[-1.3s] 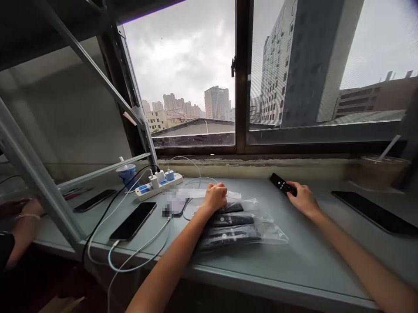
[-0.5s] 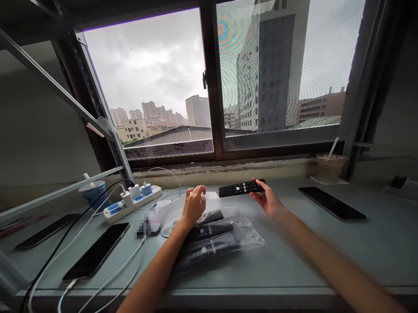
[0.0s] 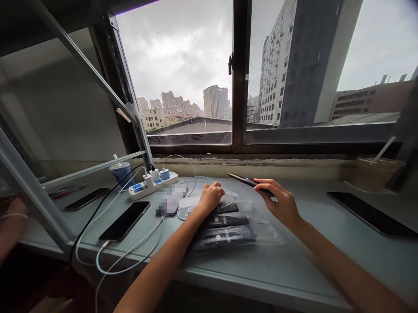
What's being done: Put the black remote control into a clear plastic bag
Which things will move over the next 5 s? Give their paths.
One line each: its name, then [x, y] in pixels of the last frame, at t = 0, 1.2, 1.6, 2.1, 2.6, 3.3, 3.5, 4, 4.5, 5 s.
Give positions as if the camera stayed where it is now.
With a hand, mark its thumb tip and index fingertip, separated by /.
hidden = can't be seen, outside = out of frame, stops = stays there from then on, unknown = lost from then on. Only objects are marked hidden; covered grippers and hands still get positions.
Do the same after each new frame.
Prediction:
clear plastic bag: [199, 203] [204, 193] [205, 191] [202, 191] [202, 191] [205, 190] [205, 191] [205, 192] [207, 191] [209, 190]
left hand: [223, 193]/[225, 195] [215, 189]/[218, 177] [212, 185]/[219, 176] [219, 185]/[220, 180] [215, 186]/[219, 189] [221, 185]/[224, 186] [219, 186]/[224, 188] [221, 187]/[224, 187] [227, 189]/[226, 188] [231, 195]/[231, 187]
right hand: [259, 192]/[255, 191] [272, 194]/[262, 203] [279, 194]/[266, 201] [272, 191]/[266, 197] [274, 177]/[273, 179] [263, 187]/[260, 184] [267, 192]/[255, 194] [269, 179]/[269, 177] [276, 180]/[277, 185] [275, 181]/[275, 184]

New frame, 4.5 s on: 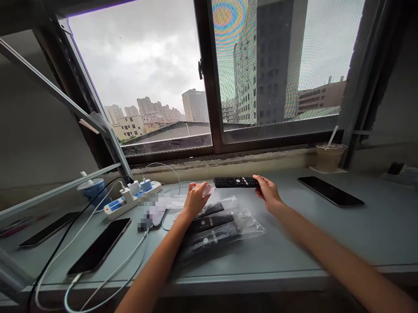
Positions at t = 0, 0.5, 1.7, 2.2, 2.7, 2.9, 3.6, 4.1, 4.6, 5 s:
black remote control: [238, 183] [235, 187] [227, 192] [220, 200] [222, 195] [220, 194] [218, 198] [227, 191] [225, 184] [218, 187]
clear plastic bag: [188, 197] [189, 196] [193, 198] [190, 192] [191, 194] [191, 196] [196, 196] [200, 197] [202, 192] [204, 191]
left hand: [210, 191]/[210, 190] [215, 196]/[214, 188] [219, 201]/[215, 196] [216, 199]/[217, 194] [215, 196]/[215, 190] [217, 196]/[215, 191] [222, 202]/[221, 196] [219, 199]/[217, 188] [217, 192]/[210, 185] [217, 194]/[212, 184]
right hand: [253, 176]/[255, 180] [253, 177]/[253, 179] [244, 180]/[240, 179] [232, 205]/[222, 187] [237, 198]/[227, 187] [239, 185]/[227, 184] [232, 193]/[219, 187] [243, 180]/[232, 180] [247, 173]/[231, 175] [241, 178]/[231, 179]

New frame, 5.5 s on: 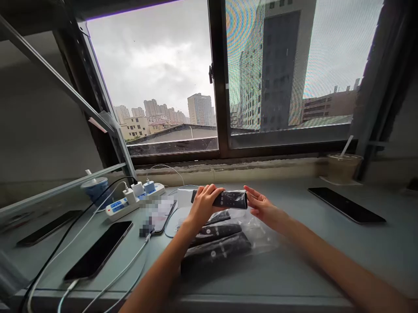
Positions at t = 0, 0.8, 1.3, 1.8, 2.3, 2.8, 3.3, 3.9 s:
black remote control: [219, 198] [219, 201] [215, 205] [214, 206] [212, 208] stops
clear plastic bag: [214, 198] [217, 201] [219, 205] [219, 206] stops
left hand: [228, 205]/[225, 192] [235, 212]/[231, 195] [241, 216]/[238, 195] [241, 216]/[238, 196] [239, 214]/[234, 197] [242, 214]/[237, 202] [235, 211]/[234, 199] [238, 216]/[235, 200]
right hand: [246, 194]/[243, 188] [244, 195]/[238, 191] [241, 197]/[239, 197] [239, 198]/[237, 209] [237, 200]/[232, 205] [238, 201]/[234, 203] [238, 199]/[236, 203] [238, 202]/[233, 203]

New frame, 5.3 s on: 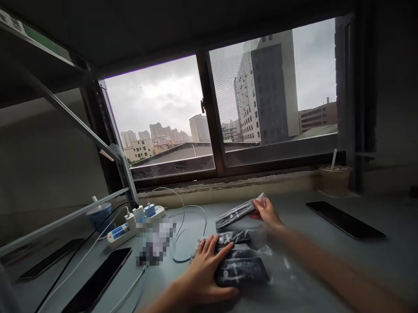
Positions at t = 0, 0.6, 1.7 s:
pile of bagged remotes: [235, 261] [242, 235] [237, 229]
left hand: [236, 301]/[233, 244] [249, 257]/[245, 222] [225, 218]/[221, 208]
right hand: [253, 199]/[258, 202] [247, 214]/[246, 202] [244, 227]/[240, 213]

